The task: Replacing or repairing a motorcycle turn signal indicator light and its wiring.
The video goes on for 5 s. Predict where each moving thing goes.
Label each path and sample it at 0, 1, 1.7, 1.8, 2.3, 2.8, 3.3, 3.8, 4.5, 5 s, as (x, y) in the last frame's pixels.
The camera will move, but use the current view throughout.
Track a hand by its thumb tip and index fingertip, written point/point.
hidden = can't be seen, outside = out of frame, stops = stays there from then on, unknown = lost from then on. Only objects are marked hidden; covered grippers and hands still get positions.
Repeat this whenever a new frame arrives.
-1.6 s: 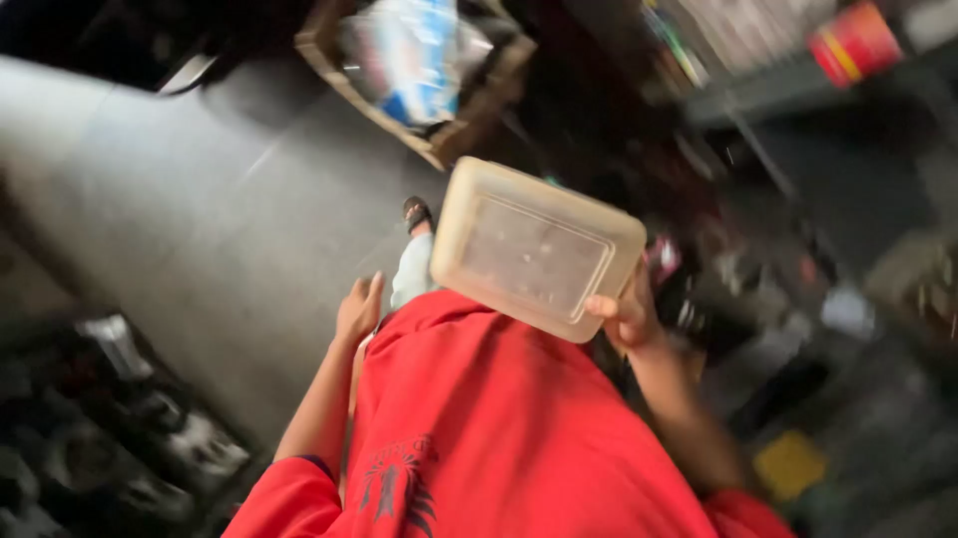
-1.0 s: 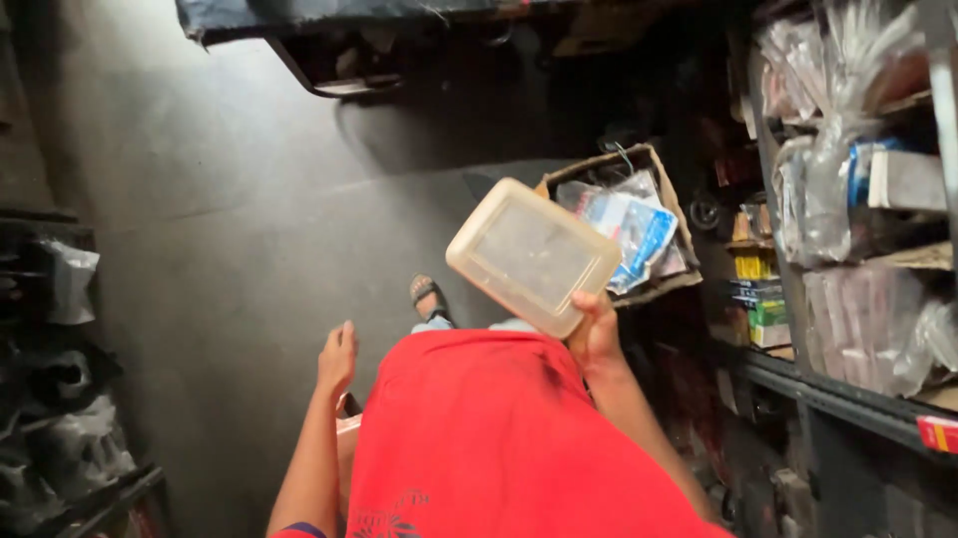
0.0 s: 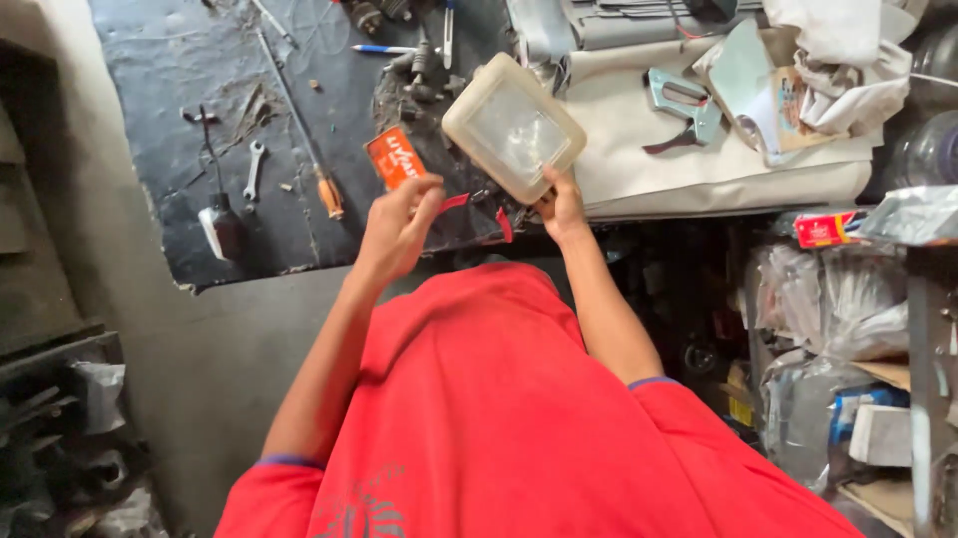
yellowish plastic lid: (513, 127) (502, 114) (631, 82) (684, 84) (662, 103) stops
black rubber indicator stalk with threaded bolt: hidden hidden hidden hidden hidden (540, 158) (526, 156) (537, 132) (413, 173) (265, 199)
left hand: (435, 196)/(438, 186) (493, 19)/(503, 72) (408, 20)/(441, 41) (375, 37)/(415, 57) (339, 151)/(373, 158) (349, 168)/(369, 177) (360, 155)/(380, 163) (491, 153)/(480, 120) (424, 188)/(410, 163) (265, 214)/(248, 189)
right hand: (550, 170)/(553, 149) (555, 132)/(579, 137) (679, 112)/(700, 126) (718, 92)/(725, 101) (600, 141)/(605, 132) (536, 156)/(535, 144) (531, 158)/(537, 148) (564, 127)/(550, 121) (443, 157)/(434, 159) (299, 176)/(293, 187)

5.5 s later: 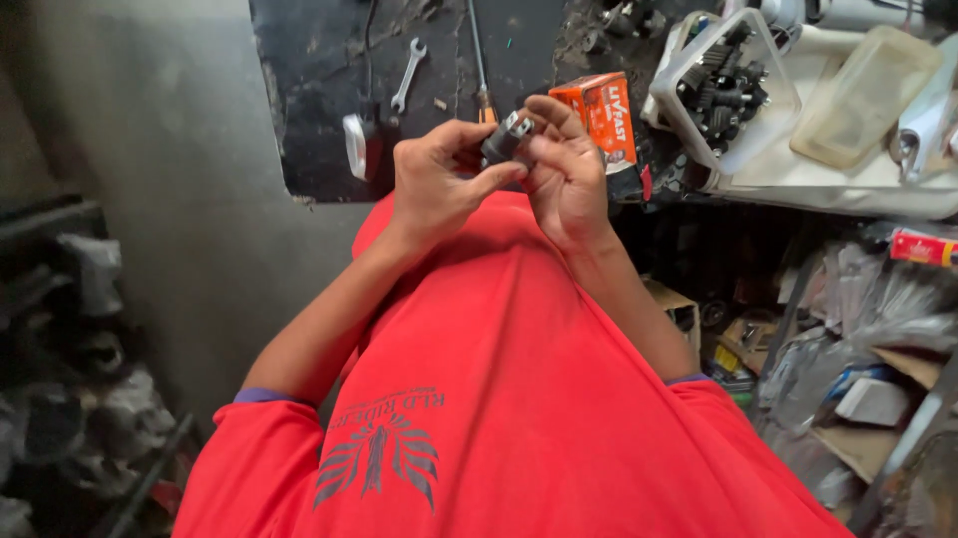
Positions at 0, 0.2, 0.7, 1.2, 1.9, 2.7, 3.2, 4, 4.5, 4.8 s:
black rubber indicator stalk with threaded bolt: (506, 138) (493, 126) (479, 116) (467, 108) (465, 118) (474, 123) (442, 104) (441, 94) (466, 116) (474, 130)
worn black rubber indicator stalk: (593, 42) (593, 42) (593, 42) (593, 42) (593, 42) (593, 42) (593, 42) (534, 30) (530, 101) (514, 121)
left hand: (519, 168)/(500, 131) (507, 152)/(489, 112) (490, 142)/(468, 112) (479, 125)/(457, 95) (473, 142)/(467, 98) (482, 145)/(487, 105) (449, 123)/(455, 106) (440, 119)/(452, 87) (469, 145)/(469, 102) (476, 163)/(474, 111)
right hand: (537, 141)/(539, 106) (533, 110)/(518, 116) (511, 101)/(507, 80) (508, 87)/(482, 94) (492, 117)/(494, 106) (505, 139)/(482, 135) (487, 119)/(491, 112) (519, 53)/(522, 26) (547, 124)/(530, 70) (522, 161)/(524, 100)

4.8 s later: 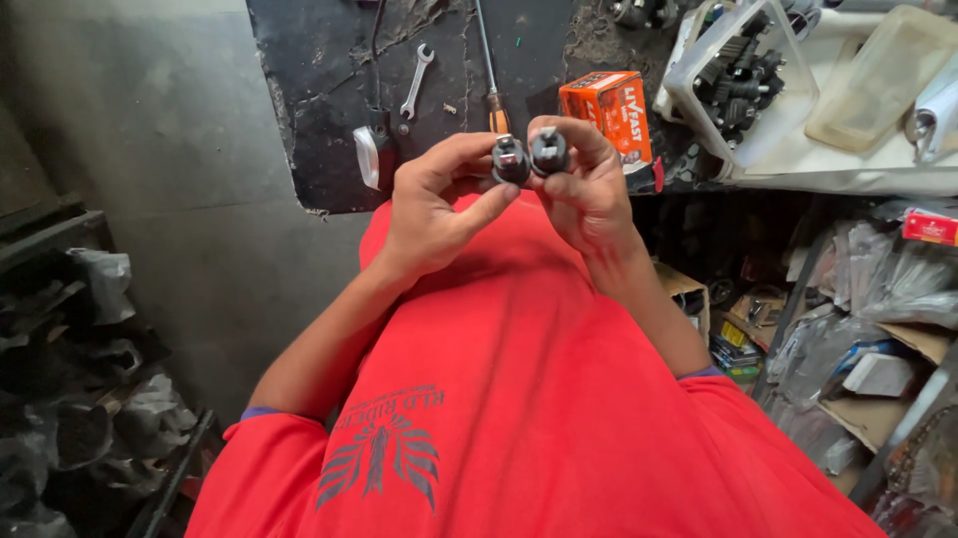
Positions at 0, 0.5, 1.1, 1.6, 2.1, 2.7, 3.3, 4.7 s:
black rubber indicator stalk with threaded bolt: (509, 160) (511, 172) (507, 160) (507, 163) (505, 168) (487, 136) (503, 132) (509, 195)
worn black rubber indicator stalk: (549, 151) (547, 164) (540, 158) (541, 152) (542, 152) (517, 103) (530, 78) (530, 78)
small metal nut: hidden hidden hidden (511, 184) (501, 157) (473, 120) (495, 118) hidden
left hand: (511, 192)/(509, 141) (510, 196)/(509, 147) (507, 189)/(493, 117) (497, 172)/(503, 137) (504, 187)/(513, 163) (478, 143)/(491, 154) (504, 153)/(512, 105) (489, 196)/(484, 202)
right hand: (557, 189)/(558, 126) (552, 194)/(549, 138) (555, 195)/(547, 124) (560, 192)/(540, 122) (534, 177)/(539, 146) (517, 85)/(514, 91) (532, 137)/(506, 143) (522, 206)/(512, 187)

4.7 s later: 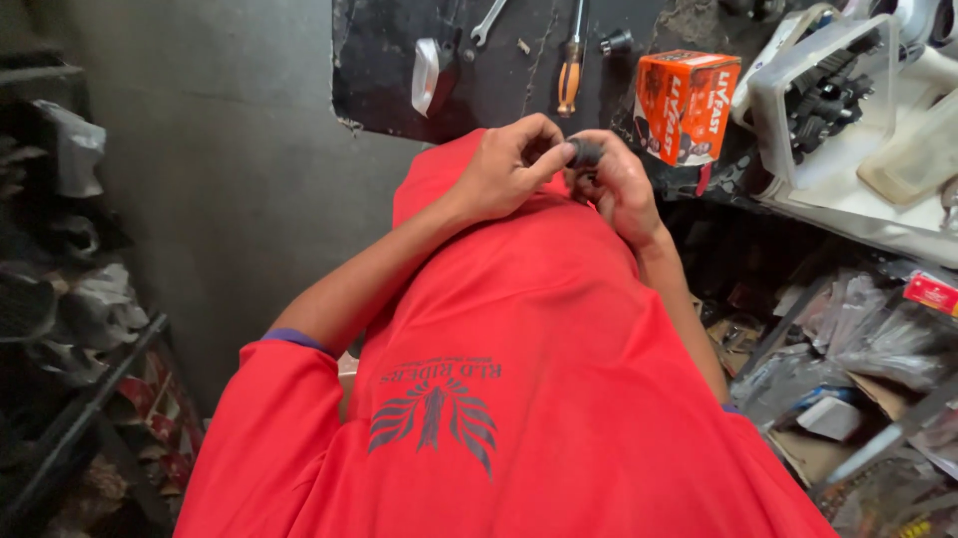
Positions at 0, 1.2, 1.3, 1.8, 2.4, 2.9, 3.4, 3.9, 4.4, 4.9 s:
black rubber indicator stalk with threaded bolt: (584, 152) (602, 150) (611, 155) (626, 174) (616, 163) (552, 128) (580, 73) (582, 61) (572, 69) (566, 48)
turn signal lamp with wire: (433, 76) (433, 76) (433, 76) (433, 76) (433, 76) (433, 76) (433, 76) (433, 76) (433, 75) (475, 67)
small metal nut: hidden hidden hidden (600, 172) (587, 158) (523, 125) (503, 72) (484, 19) (484, 19) hidden
left hand: (567, 147)/(556, 153) (576, 125)/(577, 148) (587, 128)/(592, 160) (594, 146)/(604, 171) (582, 141)/(584, 172) (519, 82)/(530, 97) (486, 31)/(494, 50) outside outside outside
right hand: (593, 167)/(585, 145) (607, 167)/(623, 138) (619, 176)/(639, 153) (637, 194)/(653, 173) (632, 187)/(649, 165) (561, 149)/(574, 123) (583, 92)/(595, 59) (601, 69)/(588, 33) (584, 32)/(561, 51) (529, 31)/(543, 6)

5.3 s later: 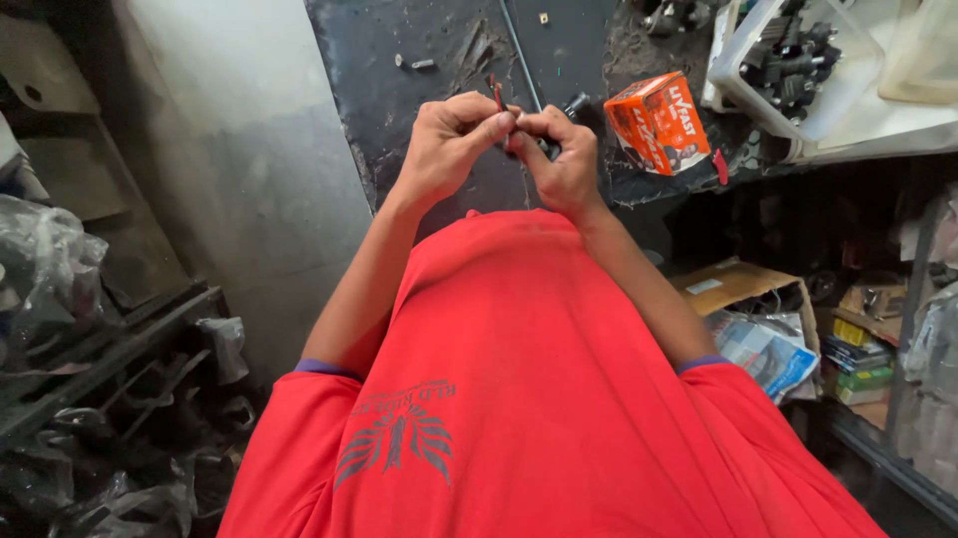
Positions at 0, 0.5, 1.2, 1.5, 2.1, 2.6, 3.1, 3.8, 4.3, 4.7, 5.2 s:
black rubber indicator stalk with threaded bolt: (548, 146) (602, 213) (643, 263) (664, 277) (706, 245) (701, 210) (750, 178) (715, 130) (665, 115) (676, 129) (711, 155)
turn signal lamp with wire: (494, 161) (535, 215) (571, 269) (594, 269) hidden hidden (667, 233) (634, 224) (613, 219) (610, 222) (607, 226)
left hand: (507, 119)/(511, 118) (552, 177)/(567, 169) (592, 195)/(602, 211) (620, 214)/(625, 220) (658, 208)/(662, 211) (666, 156)/(661, 172) (665, 180)/(680, 148) (651, 152)/(639, 156) (645, 192)/(652, 183) (644, 203)/(665, 183) (666, 215)/(656, 217)
right hand: (514, 135)/(512, 131) (566, 202)/(555, 203) (608, 249)/(593, 250) (630, 270)/(618, 274) (676, 213)/(667, 232) (668, 191)/(672, 197) (699, 185)/(702, 177) (739, 85)/(722, 113) (709, 86)/(673, 81) (721, 104)/(675, 91) (746, 166)/(736, 121)

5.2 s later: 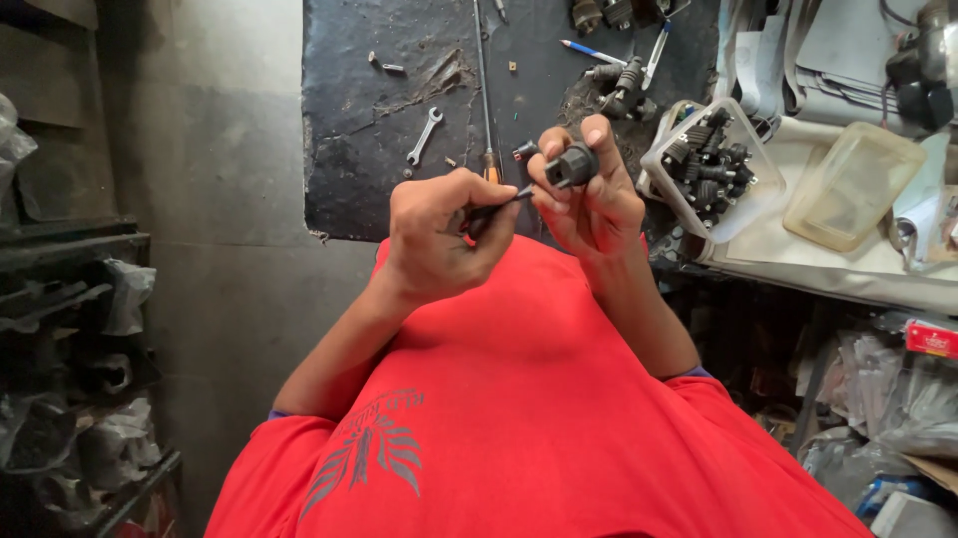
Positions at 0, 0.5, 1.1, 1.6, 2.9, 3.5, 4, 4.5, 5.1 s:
black rubber indicator stalk with threaded bolt: (570, 166) (552, 197) (557, 210) (547, 217) (536, 230) (504, 232) (496, 224) (500, 222) (474, 222)
turn signal lamp with wire: (479, 221) (474, 190) (442, 187) hidden (417, 214) (439, 231) hidden hidden hidden
left hand: (513, 204)/(500, 199) (516, 208)/(511, 212) (510, 216)/(523, 210) (510, 231)/(518, 228) (478, 240)/(497, 230) (464, 232)/(473, 224) (467, 226)/(466, 225) (474, 226)/(482, 226) (465, 226)/(466, 225)
right hand: (598, 185)/(595, 139) (569, 223)/(581, 175) (564, 241)/(587, 199) (554, 246)/(575, 207) (542, 255)/(568, 218) (512, 248)/(517, 225) (497, 240)/(507, 217) (499, 238)/(508, 218) (486, 230)/(481, 217)

